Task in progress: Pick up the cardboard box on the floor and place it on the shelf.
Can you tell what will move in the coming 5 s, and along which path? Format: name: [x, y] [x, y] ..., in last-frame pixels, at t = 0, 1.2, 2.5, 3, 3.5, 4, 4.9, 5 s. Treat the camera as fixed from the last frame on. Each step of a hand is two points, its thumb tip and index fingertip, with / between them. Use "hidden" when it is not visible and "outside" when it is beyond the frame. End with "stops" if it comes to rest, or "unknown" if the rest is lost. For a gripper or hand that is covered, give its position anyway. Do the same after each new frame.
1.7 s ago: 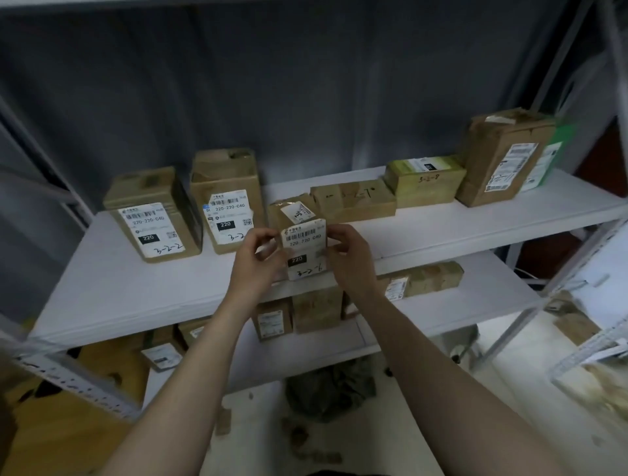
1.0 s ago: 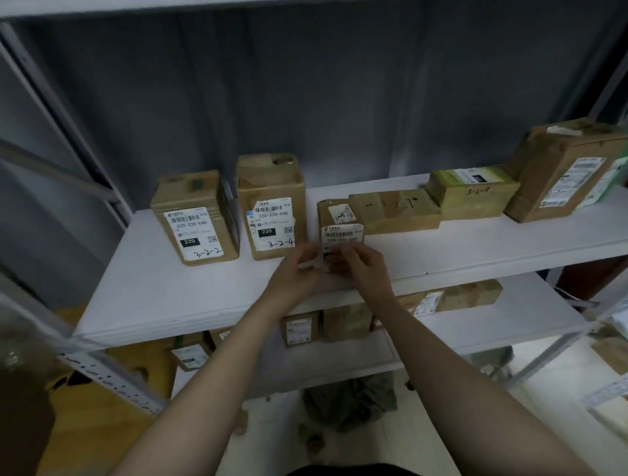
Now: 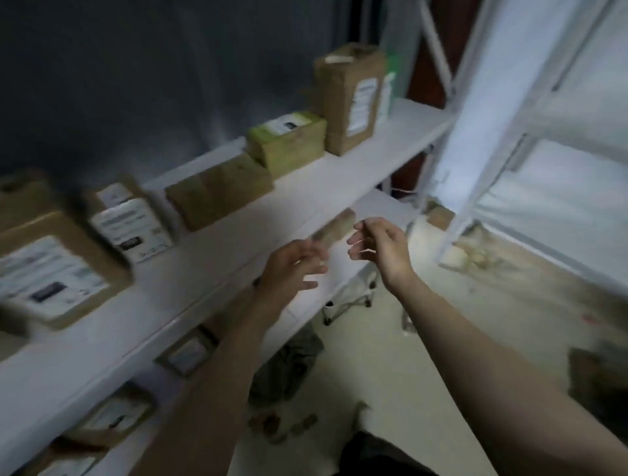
tall cardboard box labeled 3-2-5: hidden [525, 355] [491, 307] [473, 232] [398, 203] [257, 193] outside outside
large cardboard box labeled 3-2-4: [49, 255] [49, 255] [49, 255] [49, 255] [49, 255] [49, 255] [61, 242] [46, 249]
left hand: [322, 262]/[324, 253] [511, 350]/[510, 351] [478, 310]/[475, 308] [463, 232]/[452, 232] [389, 219]/[371, 213] [252, 219]/[220, 220] outside outside
right hand: [367, 225]/[355, 233] [524, 384]/[520, 386] [501, 315]/[502, 315] [501, 226]/[488, 226] [429, 191]/[419, 194] [296, 162]/[275, 171] [76, 189]/[59, 200] [61, 202]/[46, 216]

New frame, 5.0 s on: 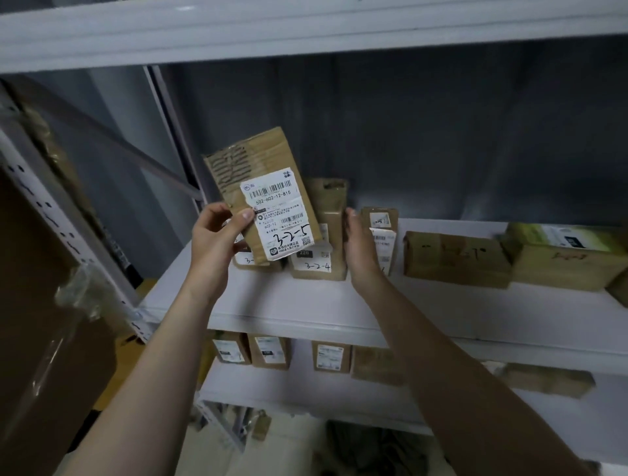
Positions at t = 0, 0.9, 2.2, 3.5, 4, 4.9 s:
small narrow cardboard box labeled 3-2-6: [380, 238] [401, 242] [414, 248] stops
tall cardboard box labeled 3-2-5: [264, 195] [305, 200] [362, 259] hidden hidden hidden
large cardboard box labeled 3-2-4: [322, 230] [302, 226] stops
left hand: [252, 213]/[241, 210] [288, 213]/[281, 206] [341, 288]/[327, 274] outside outside outside
right hand: [348, 209]/[332, 211] [372, 223]/[373, 229] [357, 290]/[347, 300] outside outside outside

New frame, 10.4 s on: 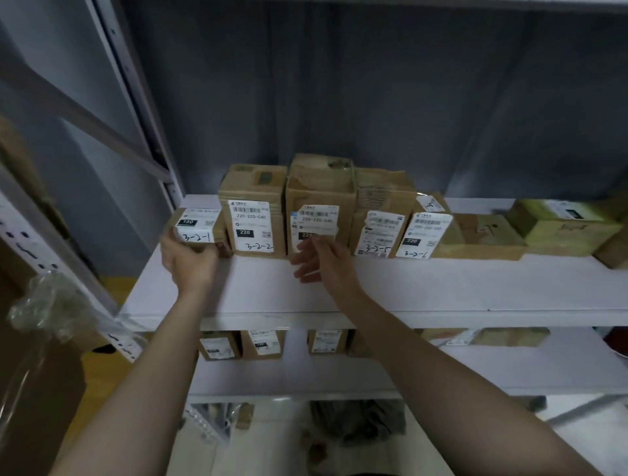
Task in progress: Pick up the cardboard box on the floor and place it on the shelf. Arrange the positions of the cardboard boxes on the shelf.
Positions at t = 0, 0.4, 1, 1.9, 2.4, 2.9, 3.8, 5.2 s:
left hand: [212, 243]/[176, 229] [350, 259]/[362, 255] outside outside outside outside outside [503, 358]/[515, 356]
right hand: [316, 238]/[298, 252] [429, 247]/[406, 258] outside outside outside outside outside [511, 346]/[502, 324]

